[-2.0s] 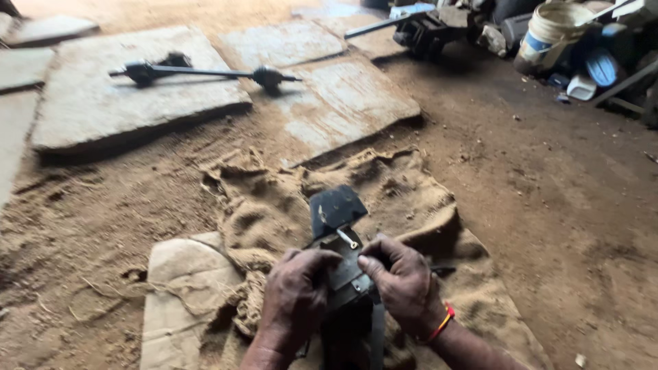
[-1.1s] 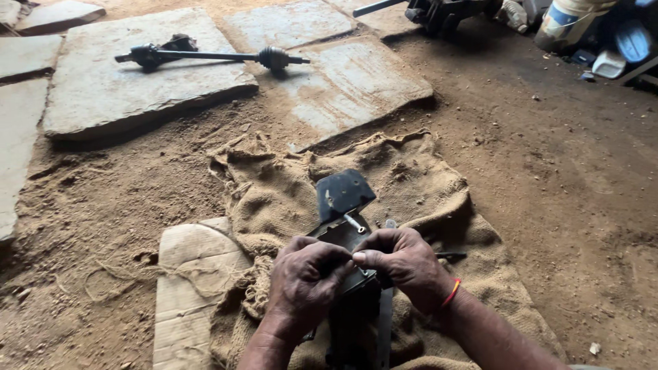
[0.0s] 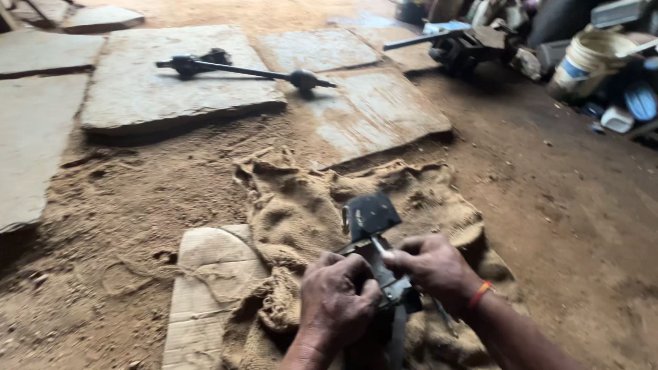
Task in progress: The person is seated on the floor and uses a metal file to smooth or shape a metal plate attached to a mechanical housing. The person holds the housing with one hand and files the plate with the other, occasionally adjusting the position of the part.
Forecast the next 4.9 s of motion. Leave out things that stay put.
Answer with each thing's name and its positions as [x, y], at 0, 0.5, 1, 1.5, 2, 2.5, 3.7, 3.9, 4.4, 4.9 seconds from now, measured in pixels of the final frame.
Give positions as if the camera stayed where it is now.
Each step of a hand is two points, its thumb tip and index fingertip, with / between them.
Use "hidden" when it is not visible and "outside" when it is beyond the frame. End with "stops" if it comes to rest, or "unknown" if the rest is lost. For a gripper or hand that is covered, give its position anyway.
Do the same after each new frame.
grey metal housing with dark plate: [377, 267] [378, 265] [381, 272] [374, 281] [368, 286] [368, 284] [359, 269] [359, 258] stops
bent metal rod with eyelet end: [377, 245] [381, 241] [395, 265] [391, 282] [384, 283] [385, 284] [371, 233] stops
left hand: [372, 283]/[367, 281] [376, 280]/[372, 278] [391, 263]/[385, 258] [395, 273]/[385, 268] [383, 261]/[380, 266] [385, 267]/[379, 263] [355, 257]/[353, 258] [363, 255]/[359, 255] [370, 262]/[366, 258] [368, 267]/[363, 254]
right hand: [386, 256]/[388, 268] [402, 273]/[409, 267] [408, 304]/[410, 298] [399, 303]/[410, 303] [419, 297]/[410, 286] [406, 294]/[397, 288] [395, 260]/[386, 253] [387, 263]/[379, 254] [380, 257]/[377, 250] [377, 255]/[374, 249]

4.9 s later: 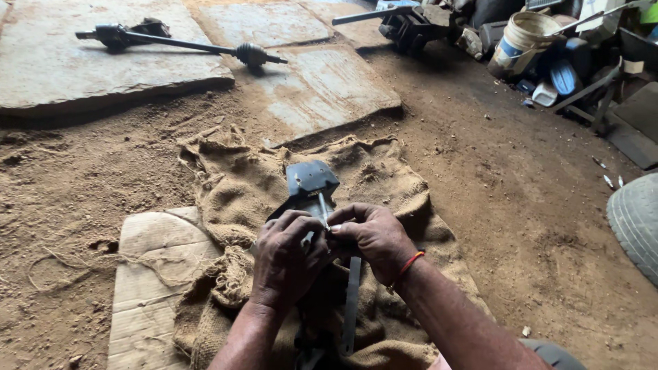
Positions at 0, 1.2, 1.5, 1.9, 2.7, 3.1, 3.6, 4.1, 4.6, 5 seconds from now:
grey metal housing with dark plate: [313, 228] [313, 228] [313, 228] [313, 228] [313, 228] [306, 223] [298, 234] [296, 232] [295, 234] [300, 232]
bent metal rod with eyelet end: [322, 201] [322, 204] [323, 204] [323, 203] [318, 211] [316, 204] [317, 207] [312, 203] [307, 203] [315, 199]
left hand: [323, 239]/[318, 227] [328, 242]/[318, 235] [330, 243]/[319, 235] [331, 247]/[323, 233] [293, 162]/[294, 175] [296, 164]/[300, 172] [283, 171]/[289, 181] [293, 182]/[302, 173] [296, 191]/[304, 174] [296, 185]/[298, 166]
right hand: [332, 227]/[329, 221] [328, 236]/[325, 229] [329, 232]/[327, 229] [328, 229]/[328, 225] [328, 263]/[324, 260] [338, 257]/[338, 258] [345, 241]/[340, 229] [335, 229]/[326, 223] [324, 232]/[314, 214] [329, 230]/[315, 218]

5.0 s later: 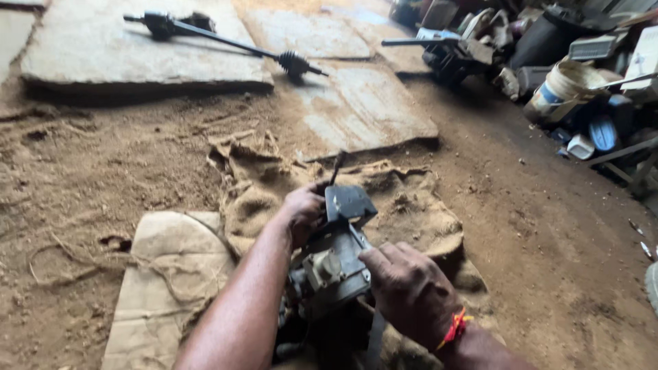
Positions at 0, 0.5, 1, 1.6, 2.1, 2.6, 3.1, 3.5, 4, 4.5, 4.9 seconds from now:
grey metal housing with dark plate: [337, 265] [331, 268] [323, 273] [329, 274] [325, 275] [325, 274] [324, 275] [319, 277] [322, 278] stops
right hand: [377, 272]/[364, 256] [369, 273]/[368, 256] [358, 281]/[362, 268] [361, 291]/[364, 285] [376, 286]/[364, 274] [372, 284]/[372, 281] [366, 280]/[366, 279] [367, 288]/[362, 277] [367, 286]/[369, 285] [360, 287]/[374, 289] [355, 287]/[373, 288]

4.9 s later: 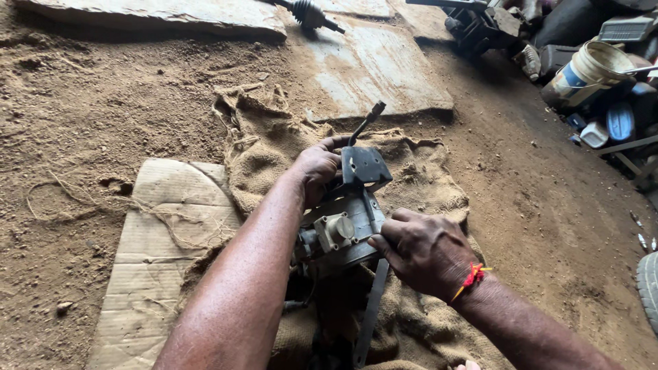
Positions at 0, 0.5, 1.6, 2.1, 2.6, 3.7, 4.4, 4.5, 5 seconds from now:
grey metal housing with dark plate: [345, 227] [340, 227] [340, 230] [337, 226] [335, 228] [340, 223] [337, 228] [341, 226] [358, 217]
left hand: [351, 158]/[352, 141] [350, 156]/[352, 140] [351, 161]/[353, 140] [349, 159]/[351, 139] [345, 163]/[348, 142] [347, 158]/[355, 135] [347, 162]/[352, 137] [343, 165]/[346, 142] [351, 139]/[362, 140]
right hand: [371, 241]/[389, 244] [367, 245]/[383, 233] [381, 247]/[396, 249] [375, 243]/[391, 240] [372, 243]/[391, 242] [377, 243]/[389, 232] [381, 243]/[397, 240] [388, 245]/[401, 237] [392, 233]/[400, 225]

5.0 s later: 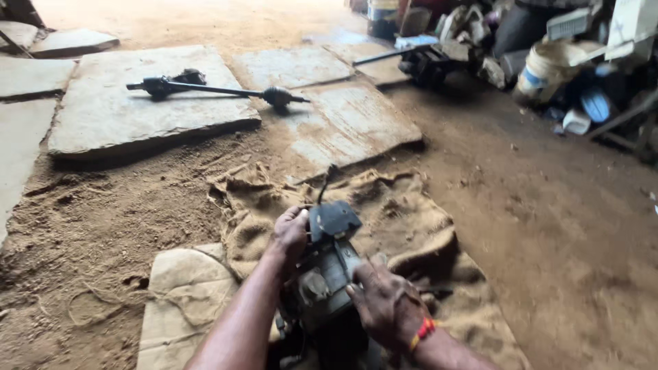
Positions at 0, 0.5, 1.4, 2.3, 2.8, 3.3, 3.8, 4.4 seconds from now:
grey metal housing with dark plate: [325, 275] [314, 272] [315, 300] [308, 323] [309, 319] [307, 317] [310, 309] [300, 315]
bent metal rod with eyelet end: [336, 249] [310, 240] [297, 264] [288, 283] [290, 280] [287, 278] [292, 272] [215, 229]
dark rag: outside outside outside outside outside outside outside [303, 284]
left hand: [309, 205]/[320, 202] [282, 223]/[292, 229] [258, 231]/[257, 218] [239, 254]/[237, 241] [235, 249]/[241, 242] stops
right hand: [350, 286]/[356, 276] [352, 275]/[357, 252] [364, 300]/[349, 261] [343, 307]/[338, 293] [347, 299]/[347, 285] [338, 297]/[342, 286] outside [338, 271]/[329, 258]

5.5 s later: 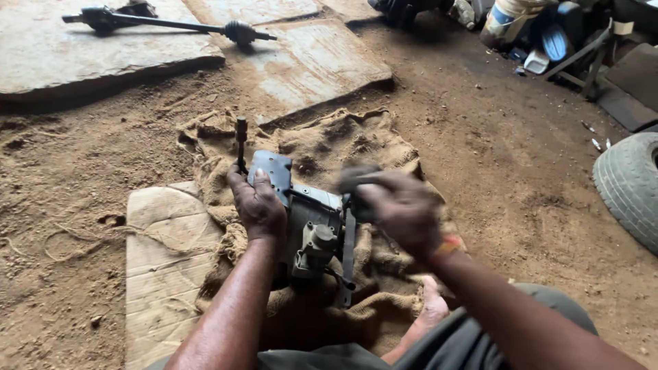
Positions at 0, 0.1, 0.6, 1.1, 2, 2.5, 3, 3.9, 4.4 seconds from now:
grey metal housing with dark plate: [311, 228] [294, 224] [298, 215] [305, 224] [304, 223] [299, 226] [297, 220] [301, 224] [308, 221]
bent metal rod with eyelet end: [294, 193] [241, 147] [236, 149] [291, 192] [285, 194] [285, 196] [281, 192] [227, 155] [235, 153]
dark rag: [360, 190] [308, 184] [291, 200] [340, 224] [379, 241] [338, 205] [348, 292] hidden hidden
curved metal tool: [361, 223] [361, 223] [361, 223] [361, 223] [361, 223] [361, 223] [361, 223] [400, 181] [361, 102]
left hand: [257, 173]/[239, 162] [259, 171]/[236, 162] [252, 172]/[241, 162] [254, 174]/[240, 162] [246, 178]/[237, 167] [245, 176]/[234, 164] [240, 173]/[235, 166] [245, 173]/[245, 163] [249, 169]/[260, 163]
right hand: [369, 190]/[350, 190] [308, 213]/[304, 204] [294, 275]/[292, 269] [371, 209]/[358, 211] [386, 232]/[380, 237] [341, 253]/[334, 234] [336, 290]/[344, 277] [387, 202]/[386, 204] [361, 165]/[357, 164]

